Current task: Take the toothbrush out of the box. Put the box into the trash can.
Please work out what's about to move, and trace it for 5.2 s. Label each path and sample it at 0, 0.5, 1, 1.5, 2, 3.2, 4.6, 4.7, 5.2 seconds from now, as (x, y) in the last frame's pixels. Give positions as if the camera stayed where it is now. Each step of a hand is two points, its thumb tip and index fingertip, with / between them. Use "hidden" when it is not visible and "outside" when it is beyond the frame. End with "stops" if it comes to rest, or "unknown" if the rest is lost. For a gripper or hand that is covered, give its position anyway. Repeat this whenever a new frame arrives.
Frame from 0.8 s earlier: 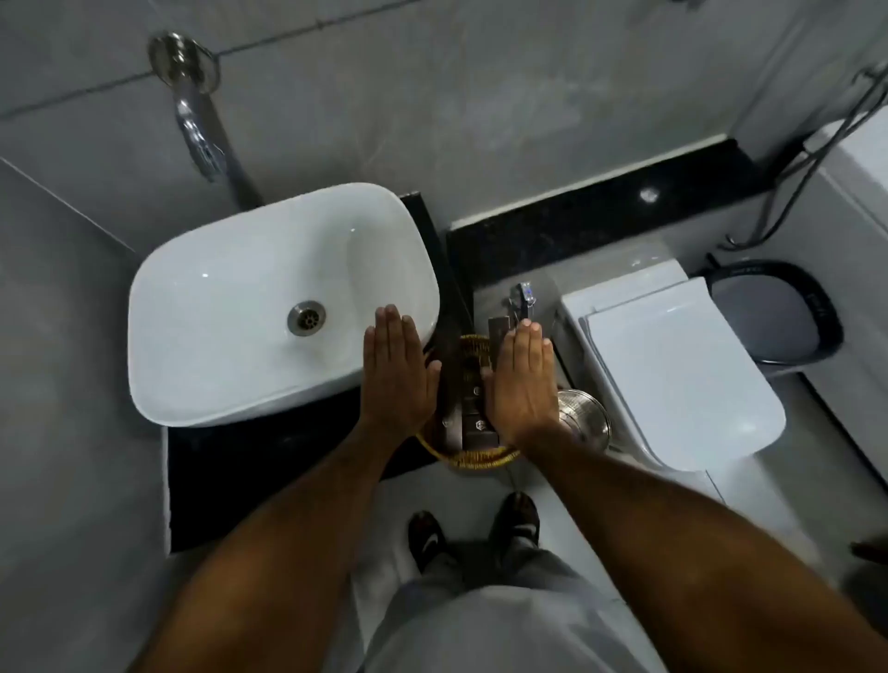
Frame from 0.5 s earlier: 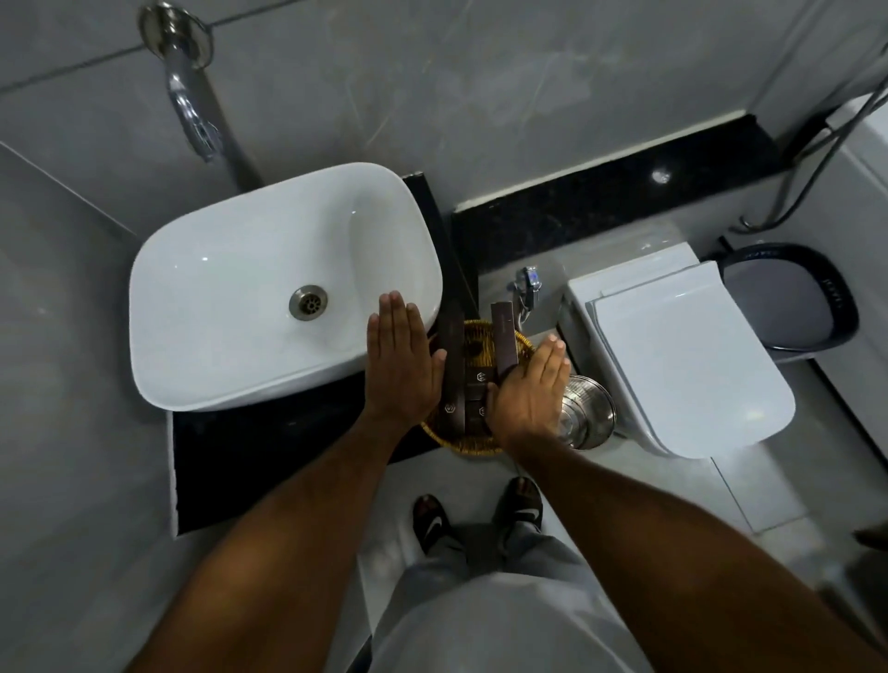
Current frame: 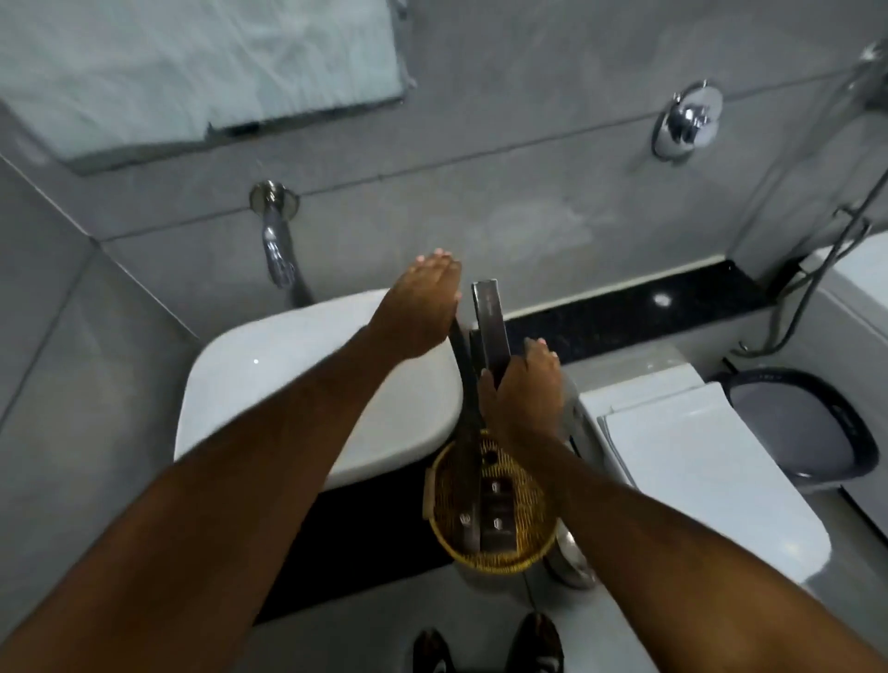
long dark brown toothbrush box: (493, 340) (356, 61) outside (325, 135) (327, 142) (605, 327) (588, 546) stops
white toothbrush: hidden hidden hidden hidden (291, 233) (578, 283) (605, 498) (624, 477) (576, 333)
small blue and red toothpaste tube: hidden hidden hidden hidden (332, 239) (571, 321) (604, 533) (624, 513) (541, 373)
left hand: (453, 297)/(451, 263) outside outside (281, 168)/(307, 170) (304, 208)/(342, 212) (569, 329)/(584, 336) (606, 530)/(609, 534) (624, 511)/(631, 520) (536, 374)/(536, 384)
right hand: (484, 376)/(504, 383) (367, 136)/(403, 125) (324, 82)/(358, 58) (360, 88)/(346, 81) (330, 59)/(317, 68) (621, 376)/(623, 347) (636, 557)/(636, 551) (654, 533)/(652, 529) (582, 365)/(564, 337)

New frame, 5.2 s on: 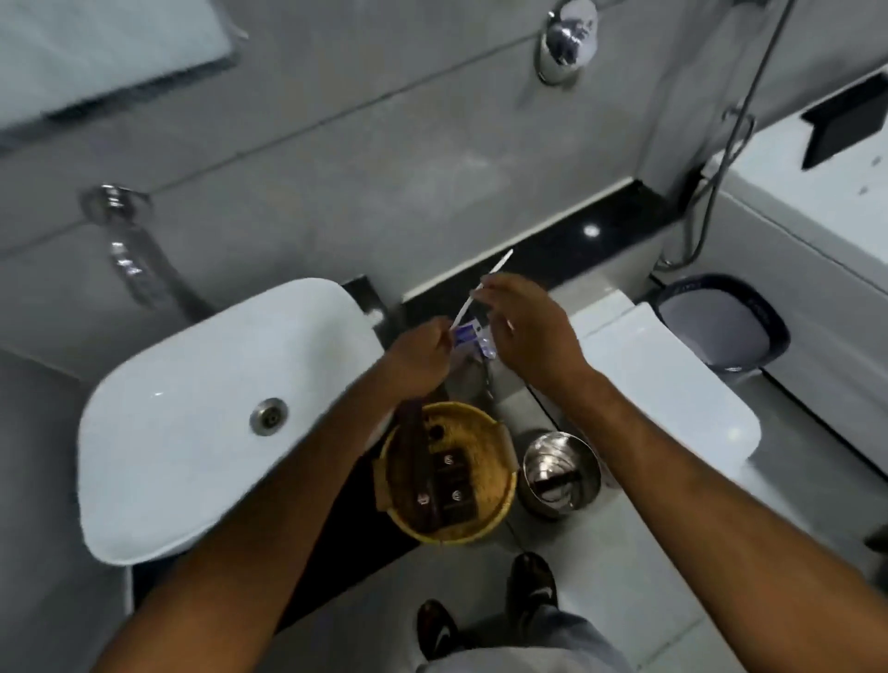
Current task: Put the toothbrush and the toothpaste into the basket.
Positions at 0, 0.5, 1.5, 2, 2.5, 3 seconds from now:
white toothbrush: (480, 287) (390, 354) (458, 454) (457, 462) stops
small blue and red toothpaste tube: (465, 333) (340, 353) (369, 433) (434, 430) (486, 454) (478, 448)
left hand: (455, 336)/(458, 347) (326, 355)/(327, 377) (356, 451)/(370, 463) (418, 435)/(426, 436) (470, 438)/(469, 419) (417, 507)/(399, 468)
right hand: (497, 318)/(474, 292) (410, 355)/(416, 365) (457, 448)/(486, 431) (456, 406)/(453, 397) (498, 459)/(493, 461) (480, 476)/(496, 477)

